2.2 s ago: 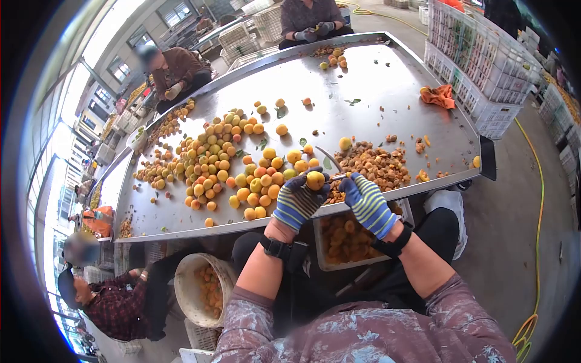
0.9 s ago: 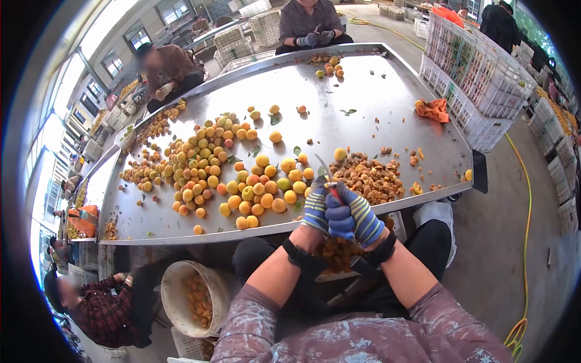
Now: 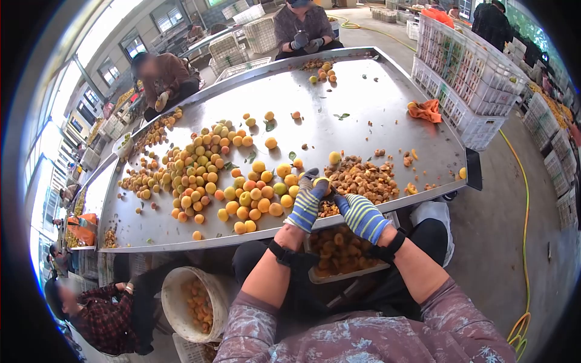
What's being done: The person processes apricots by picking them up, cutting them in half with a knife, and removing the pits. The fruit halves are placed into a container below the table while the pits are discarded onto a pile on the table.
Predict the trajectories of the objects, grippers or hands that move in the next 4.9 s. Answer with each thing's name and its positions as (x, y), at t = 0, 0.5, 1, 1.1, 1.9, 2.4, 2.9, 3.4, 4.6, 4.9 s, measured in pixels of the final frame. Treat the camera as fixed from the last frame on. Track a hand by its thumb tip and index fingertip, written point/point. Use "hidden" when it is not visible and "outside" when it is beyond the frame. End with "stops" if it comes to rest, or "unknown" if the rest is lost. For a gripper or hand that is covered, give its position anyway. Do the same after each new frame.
curved knife with red handle: (332, 192) (338, 190) (342, 193) (342, 193) (341, 196) (346, 200) (361, 187) (349, 178) (353, 136) (357, 145)
yellow apricot: (321, 186) (326, 184) (331, 184) (332, 185) (332, 189) (337, 191) (330, 189) (342, 189) (330, 198) (333, 195)
left hand: (318, 176)/(322, 174) (327, 181)/(332, 178) (332, 183)/(337, 183) (335, 185)/(337, 181) (326, 179)/(336, 182) (343, 190)/(343, 185) (327, 186)/(330, 183) (348, 189)/(352, 185) (311, 178)/(331, 187) (316, 178)/(332, 189)
right hand: (337, 197)/(344, 204) (341, 199)/(350, 201) (347, 199)/(355, 202) (347, 200)/(355, 202) (342, 203)/(348, 203) (348, 201)/(348, 221) (353, 201)/(363, 199) (344, 194)/(343, 188) (341, 137)/(344, 157) (349, 141)/(348, 163)

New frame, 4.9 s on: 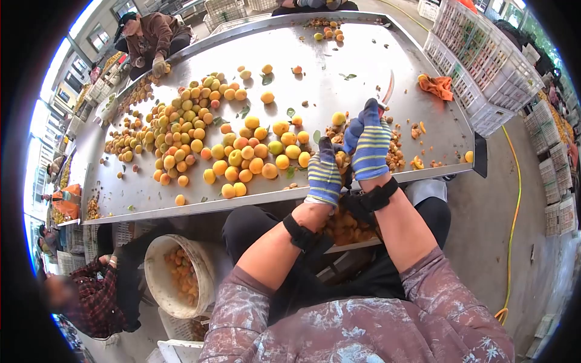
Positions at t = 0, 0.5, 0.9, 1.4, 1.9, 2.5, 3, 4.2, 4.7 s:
curved knife with red handle: (380, 106) (387, 128) (397, 126) (409, 128) (386, 136) (371, 151) (358, 149) (341, 146) (343, 154)
yellow apricot: (341, 160) (348, 163) (352, 167) hidden hidden hidden hidden hidden hidden
orange apricot: hidden hidden hidden hidden hidden (308, 151) (340, 159) (319, 141) (333, 148)
left hand: (323, 138)/(340, 152) (344, 148)/(346, 160) (346, 148)/(351, 152) (365, 217)/(368, 208) (290, 171)/(283, 158) (298, 150)/(309, 142) (330, 148)/(347, 153) (306, 132)/(323, 133) (325, 137)/(337, 141)
right hand: (370, 100)/(367, 125) (382, 120)/(376, 137) (392, 116)/(385, 135) (406, 122)/(401, 143) (389, 139)/(376, 155) (373, 158)/(365, 170) (360, 156)/(351, 164) (350, 148)/(341, 169) (347, 164)/(347, 173)

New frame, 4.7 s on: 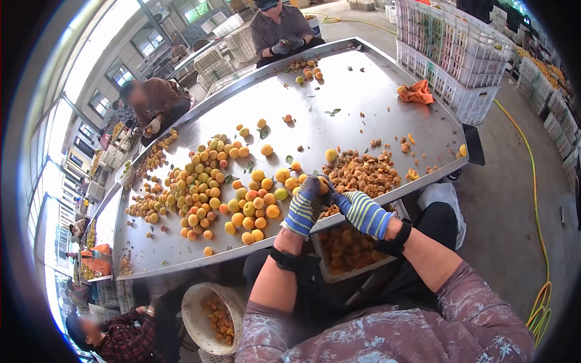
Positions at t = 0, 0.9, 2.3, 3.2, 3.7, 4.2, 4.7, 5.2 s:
curved knife with red handle: (330, 188) (330, 185) (338, 187) (333, 193) (351, 167) (335, 174) (333, 183) (326, 174)
orange apricot: (320, 185) (319, 182) (320, 182) (326, 182) (322, 179) (330, 178) (330, 191) hidden
left hand: (311, 178)/(323, 178) (302, 176)/(325, 173) (331, 178)/(327, 175) (336, 186)/(321, 173) (310, 173)/(326, 170) (323, 177)/(328, 178) (318, 173)/(340, 175) (309, 174)/(327, 181)
right hand: (334, 196)/(339, 204) (334, 197)/(340, 197) (345, 201)/(348, 206) (343, 195)/(350, 214) (348, 175)/(349, 181) (333, 181)/(341, 177) (333, 190)/(338, 176) (324, 184)/(332, 180)

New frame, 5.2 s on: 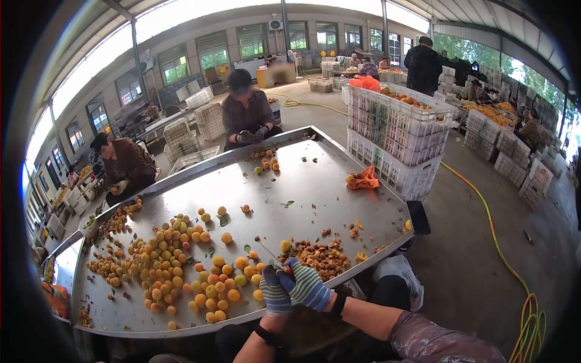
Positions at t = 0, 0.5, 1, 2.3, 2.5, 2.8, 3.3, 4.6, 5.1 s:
curved knife with red handle: (281, 265) (281, 278) (283, 268) (304, 239) (306, 233) (302, 234) (306, 237) (313, 247) (278, 256)
orange apricot: hidden hidden hidden (281, 281) (289, 286) (290, 285) (286, 285) (294, 283) (275, 279)
left hand: (267, 265)/(283, 270) (292, 279)/(293, 274) (294, 281)/(295, 277) (272, 274)/(280, 269) (282, 276)/(287, 271) (278, 270)/(285, 274) (271, 272)/(281, 273) (287, 280)/(287, 278) (257, 263)/(272, 268)
right hand: (280, 274)/(287, 270) (281, 285)/(288, 277) (282, 279)/(287, 271) (293, 244)/(295, 253) (292, 232)/(298, 244) (289, 235)/(294, 247) (296, 236)/(299, 250) (307, 242)/(306, 253) (274, 266)/(277, 264)

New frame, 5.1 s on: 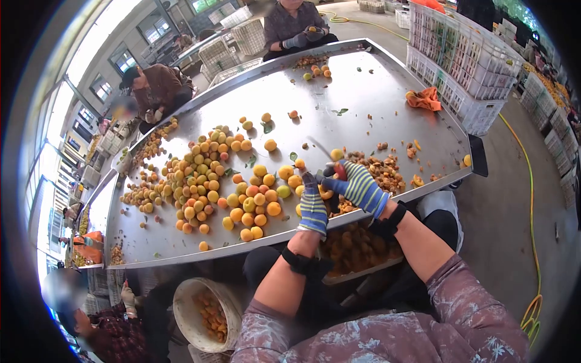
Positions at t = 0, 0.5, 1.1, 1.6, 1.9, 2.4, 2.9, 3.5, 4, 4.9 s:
curved knife with red handle: (334, 164) (352, 180) (351, 175) (365, 181) (370, 190) (349, 172) (335, 181) (325, 175) (322, 179) (336, 186)
orange apricot: (326, 191) (349, 211) hidden hidden hidden hidden hidden hidden hidden hidden
orange apricot: (274, 209) (274, 209) (274, 209) (284, 202) (291, 197) (308, 187) (326, 190) (315, 180) (305, 174) (320, 177)
left hand: (307, 171)/(324, 178) (343, 194)/(347, 198) (359, 241)/(358, 233) (273, 200)/(270, 198) (284, 205)/(275, 198) (298, 182)/(310, 175) (329, 187)/(331, 181) (308, 174)/(315, 171) (288, 168)/(305, 164) (304, 168)/(320, 168)
right hand: (328, 175)/(331, 174) (345, 191)/(354, 183) (353, 183)/(355, 179) (366, 189)/(369, 190) (371, 196)/(374, 199) (352, 183)/(352, 189) (339, 190)/(343, 190) (332, 174)/(334, 193) (328, 182)/(328, 200) (338, 193)/(343, 196)

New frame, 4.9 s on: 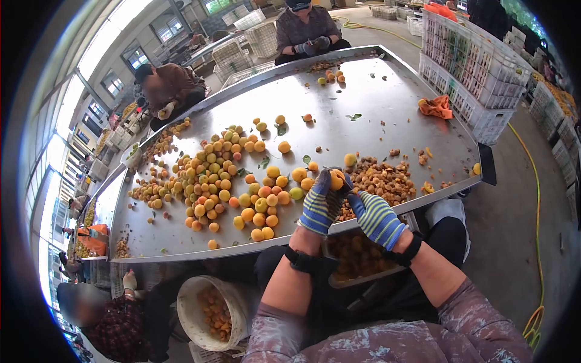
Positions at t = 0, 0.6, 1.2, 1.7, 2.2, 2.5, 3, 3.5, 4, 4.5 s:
curved knife with red handle: (350, 189) (350, 187) (355, 194) (352, 194) (349, 201) (349, 197) (341, 196) (345, 199) (342, 195) (350, 198)
orange apricot: (335, 180) (342, 184) (343, 186) (339, 188) (335, 185) (329, 183) (326, 182) (323, 187) (327, 186) (316, 182)
left hand: (320, 170)/(336, 171) (329, 175)/(348, 177) (330, 175)/(350, 180) (321, 174)/(351, 182) (339, 180)/(337, 177) (332, 180)/(331, 175) (325, 179)/(321, 170) (326, 181)/(326, 180) (328, 184)/(327, 174) (306, 178)/(319, 172)
right hand: (353, 196)/(356, 200) (356, 199)/(362, 200) (357, 200)/(363, 200) (356, 203)/(360, 205) (348, 202)/(347, 207) (349, 193)/(342, 208) (342, 202)/(345, 193) (345, 197)/(339, 195) (342, 197)/(338, 203) (348, 204)/(354, 207)

